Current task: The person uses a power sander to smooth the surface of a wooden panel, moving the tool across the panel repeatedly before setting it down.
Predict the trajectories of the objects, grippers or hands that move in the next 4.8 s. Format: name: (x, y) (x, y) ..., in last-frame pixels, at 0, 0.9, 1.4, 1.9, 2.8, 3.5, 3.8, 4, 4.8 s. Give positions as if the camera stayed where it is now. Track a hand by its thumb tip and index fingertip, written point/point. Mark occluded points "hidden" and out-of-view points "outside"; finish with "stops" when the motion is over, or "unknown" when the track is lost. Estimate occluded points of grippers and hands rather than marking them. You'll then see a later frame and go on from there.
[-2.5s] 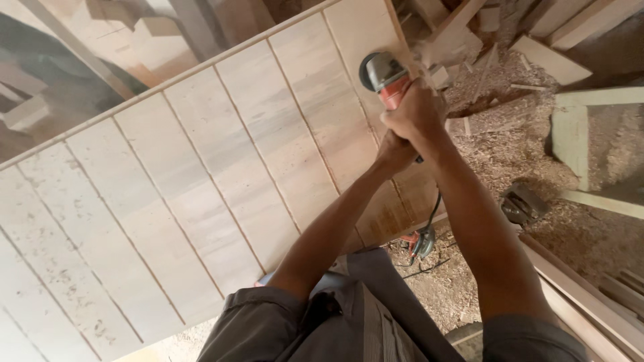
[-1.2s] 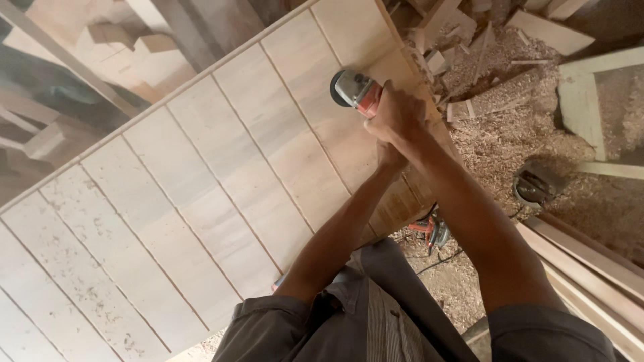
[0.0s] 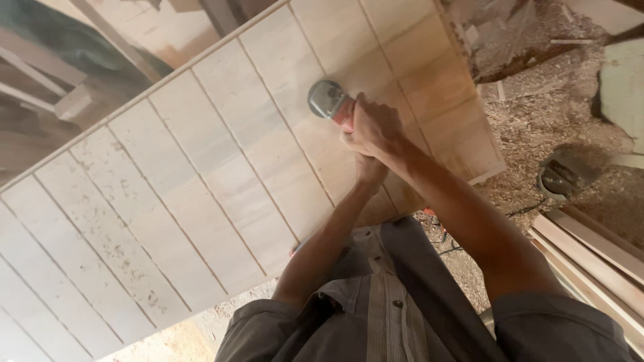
red and grey angle grinder sander: (342, 112) (394, 103) (430, 89) (369, 100) (342, 132) (404, 85) (437, 67) (427, 74) (338, 116)
left hand: (391, 142)/(379, 130) (443, 139)/(430, 126) (470, 133)/(458, 120) (411, 135)/(401, 125) (331, 148)/(319, 142) (398, 130)/(382, 123) (463, 108)/(446, 100) (466, 109)/(448, 100) (394, 126)/(383, 119)
right hand: (349, 132)/(362, 109) (400, 120)/(414, 99) (426, 113)/(450, 84) (373, 121)/(389, 97) (331, 152)/(343, 133) (401, 109)/(413, 81) (425, 96)/(442, 82) (419, 101)/(434, 84) (346, 131)/(353, 102)

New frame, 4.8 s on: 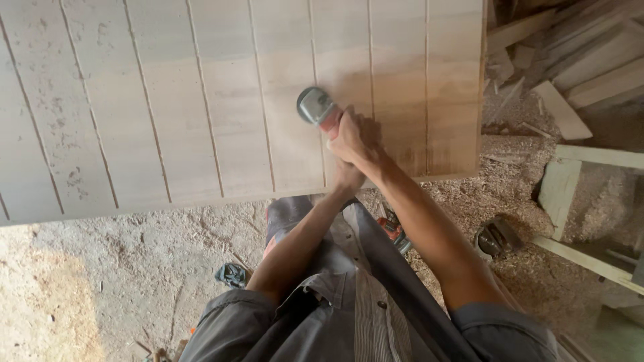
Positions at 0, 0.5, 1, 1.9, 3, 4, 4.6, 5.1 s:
red and grey angle grinder sander: (330, 122) (406, 123) (455, 116) (340, 129) (425, 130) (356, 137) (353, 152) (395, 125)
left hand: (374, 153)/(367, 142) (443, 159)/(433, 149) (480, 164)/(466, 158) (375, 167)/(364, 153) (453, 175)/(445, 166) (387, 177)/(379, 163) (382, 181)/(380, 170) (426, 160)/(422, 151)
right hand: (333, 140)/(350, 117) (404, 140)/(425, 123) (443, 137)/(464, 124) (342, 148)/(360, 128) (420, 147)/(449, 129) (357, 157)/(379, 132) (358, 165)/(385, 134) (394, 142)/(419, 124)

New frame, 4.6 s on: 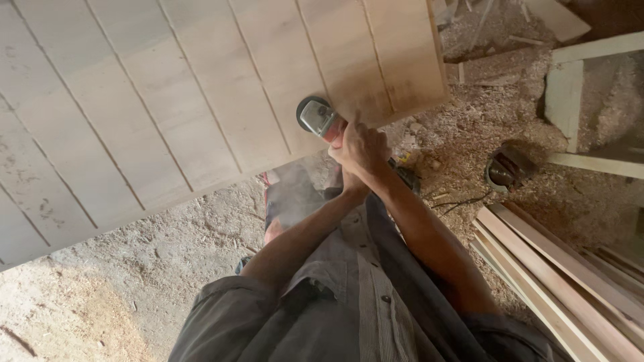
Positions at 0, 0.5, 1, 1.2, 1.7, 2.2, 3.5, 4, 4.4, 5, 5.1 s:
red and grey angle grinder sander: (334, 131) (373, 91) (412, 78) (393, 95) (329, 120) (316, 130) (399, 105) (331, 133) (283, 142) (367, 111) (376, 106)
left hand: (372, 153)/(368, 142) (414, 120)/(408, 111) (438, 122)/(432, 115) (420, 138)/(412, 130) (368, 155)/(356, 138) (362, 156)/(352, 143) (430, 148)/(420, 137) (366, 162)/(362, 151) (323, 159)/(333, 155) (396, 135)/(398, 129) (405, 132)/(406, 126)
right hand: (340, 144)/(361, 104) (374, 111)/(397, 84) (403, 102)/(437, 69) (386, 113)/(414, 85) (332, 135)/(349, 115) (321, 143)/(337, 115) (395, 124)/(420, 98) (322, 148)/(349, 120) (284, 160)/(299, 125) (360, 124)/(386, 99) (368, 120)/(395, 97)

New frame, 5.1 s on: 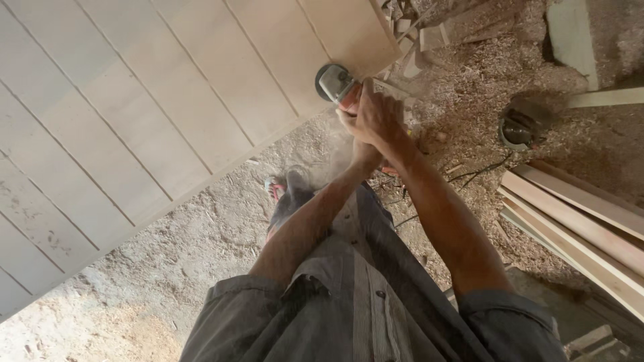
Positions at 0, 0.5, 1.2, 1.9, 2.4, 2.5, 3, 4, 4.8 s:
red and grey angle grinder sander: (348, 98) (378, 70) (243, 117) (82, 169) (131, 163) (148, 165) (214, 181) (233, 185) (231, 167)
left hand: (385, 118)/(386, 110) (409, 96)/(411, 88) (290, 152)/(290, 145) (127, 178)/(148, 177) (160, 182)/(178, 167) (178, 184)/(194, 169) (236, 211)/(247, 192) (264, 222)/(259, 195) (246, 222)/(253, 188)
right hand: (341, 114)/(366, 84) (368, 88)/(399, 55) (243, 136)/(251, 106) (233, 186)/(232, 179) (213, 218)/(203, 203) (225, 224)/(217, 208) (255, 234)/(260, 218) (330, 229)/(333, 231) (268, 240)/(266, 213)

